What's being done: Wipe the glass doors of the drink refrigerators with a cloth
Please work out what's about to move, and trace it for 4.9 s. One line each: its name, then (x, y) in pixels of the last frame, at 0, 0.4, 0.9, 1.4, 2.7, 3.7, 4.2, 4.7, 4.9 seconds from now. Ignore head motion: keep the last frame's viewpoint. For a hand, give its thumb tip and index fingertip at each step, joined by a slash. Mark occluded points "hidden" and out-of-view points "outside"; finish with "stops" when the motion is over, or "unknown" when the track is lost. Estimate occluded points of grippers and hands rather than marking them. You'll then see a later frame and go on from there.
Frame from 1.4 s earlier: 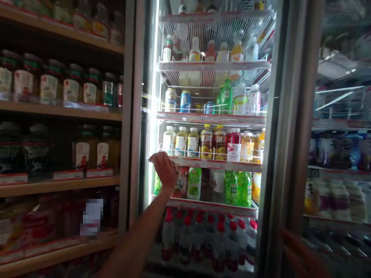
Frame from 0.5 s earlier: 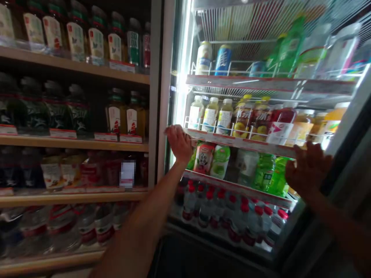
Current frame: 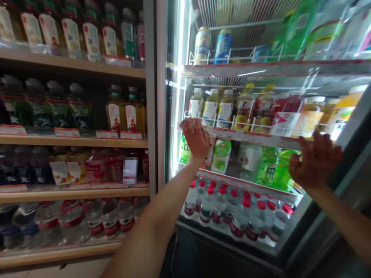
beige cleaning cloth: (196, 131) (180, 122) (202, 121) (215, 125) (178, 126) (220, 128) (204, 134) (333, 143) (263, 152)
left hand: (210, 135)/(206, 122) (205, 129)/(198, 115) (215, 128)/(212, 114) (225, 133)/(225, 119) (196, 134)/(191, 119) (220, 130)/(222, 112) (203, 151)/(196, 132) (203, 147)/(194, 131) (211, 148)/(202, 132)
right hand: (292, 155)/(301, 137) (290, 153)/(298, 136) (290, 152)/(299, 135) (291, 152)/(298, 136) (291, 153)/(299, 135) (281, 150)/(290, 131) (206, 138)/(201, 125) (314, 150)/(315, 138) (265, 151)/(259, 142)

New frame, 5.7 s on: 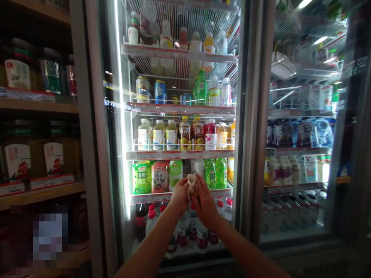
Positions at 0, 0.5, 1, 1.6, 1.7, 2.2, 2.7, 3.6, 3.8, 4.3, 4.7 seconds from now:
beige cleaning cloth: (192, 186) (230, 149) (221, 150) (194, 167) (194, 168) (194, 165) (170, 156) (132, 191) (170, 149) (206, 150) (224, 146)
left hand: (196, 180)/(193, 180) (165, 168)/(160, 156) (165, 177)/(164, 164) (165, 179)/(164, 165) (163, 181)/(164, 167) (153, 181)/(152, 166) (137, 185)/(137, 170) (113, 197)/(113, 181) (136, 190)/(137, 175) (162, 182)/(163, 168) (172, 182)/(176, 166)
right hand: (192, 196)/(193, 177) (225, 161)/(224, 147) (216, 160)/(216, 148) (200, 172)/(192, 164) (201, 174)/(191, 168) (198, 171)/(189, 165) (174, 165)/(162, 159) (137, 194)/(126, 190) (171, 163)/(163, 155) (206, 161)/(199, 153) (222, 158)/(218, 148)

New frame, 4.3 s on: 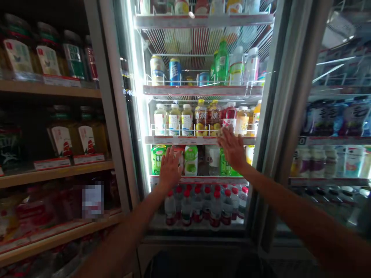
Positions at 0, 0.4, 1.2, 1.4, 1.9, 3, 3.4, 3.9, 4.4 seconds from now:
beige cleaning cloth: (224, 135) (246, 131) (249, 160) (244, 156) (206, 168) (150, 163) (150, 171) (195, 135) (226, 137)
left hand: (179, 165)/(179, 152) (188, 165)/(192, 151) (192, 180)/(197, 168) (192, 184)/(197, 172) (172, 184)/(176, 170) (140, 196)/(141, 181) (137, 196)/(138, 181) (170, 174)/(170, 159) (183, 171)/(183, 155)
right hand: (223, 147)/(217, 138) (242, 145)/(238, 133) (249, 171)/(244, 159) (242, 168)/(238, 155) (209, 178)/(200, 170) (154, 172)/(144, 166) (155, 178)/(144, 174) (192, 150)/(187, 141) (221, 154)/(218, 142)

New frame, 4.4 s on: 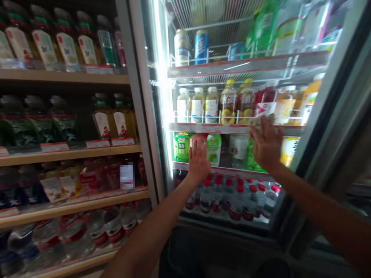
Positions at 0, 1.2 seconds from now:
beige cleaning cloth: (262, 124) (273, 153)
left hand: (206, 159)/(206, 143) (222, 179)/(227, 166)
right hand: (252, 144)/(249, 130) (267, 168)/(261, 155)

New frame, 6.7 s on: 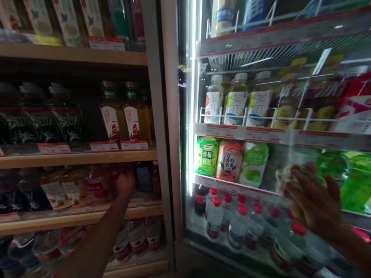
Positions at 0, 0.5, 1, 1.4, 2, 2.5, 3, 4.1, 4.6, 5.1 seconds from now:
beige cleaning cloth: (292, 178) outside outside (357, 164) (259, 166) (255, 169) (242, 178) (214, 167) (229, 163) hidden
left hand: (132, 167)/(130, 165) (286, 202)/(302, 189) (310, 216)/(327, 200) (355, 214)/(370, 186) (264, 173)/(265, 156) (256, 182)/(264, 169) (243, 187)/(251, 176) (221, 176)/(222, 163) (235, 173)/(242, 162) unknown
right hand: (282, 192)/(276, 181) outside outside (342, 187)/(351, 162) outside (367, 186)/outside (367, 188)/outside (366, 190)/outside (366, 189)/outside (366, 189)/outside

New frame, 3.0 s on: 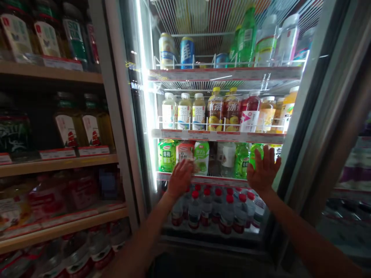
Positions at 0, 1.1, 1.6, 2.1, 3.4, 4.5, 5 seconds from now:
beige cleaning cloth: (187, 168) (166, 162) (175, 158) hidden (208, 143) (187, 130) (215, 133)
left hand: (188, 175)/(191, 166) (173, 169)/(171, 159) (180, 165)/(182, 156) unknown

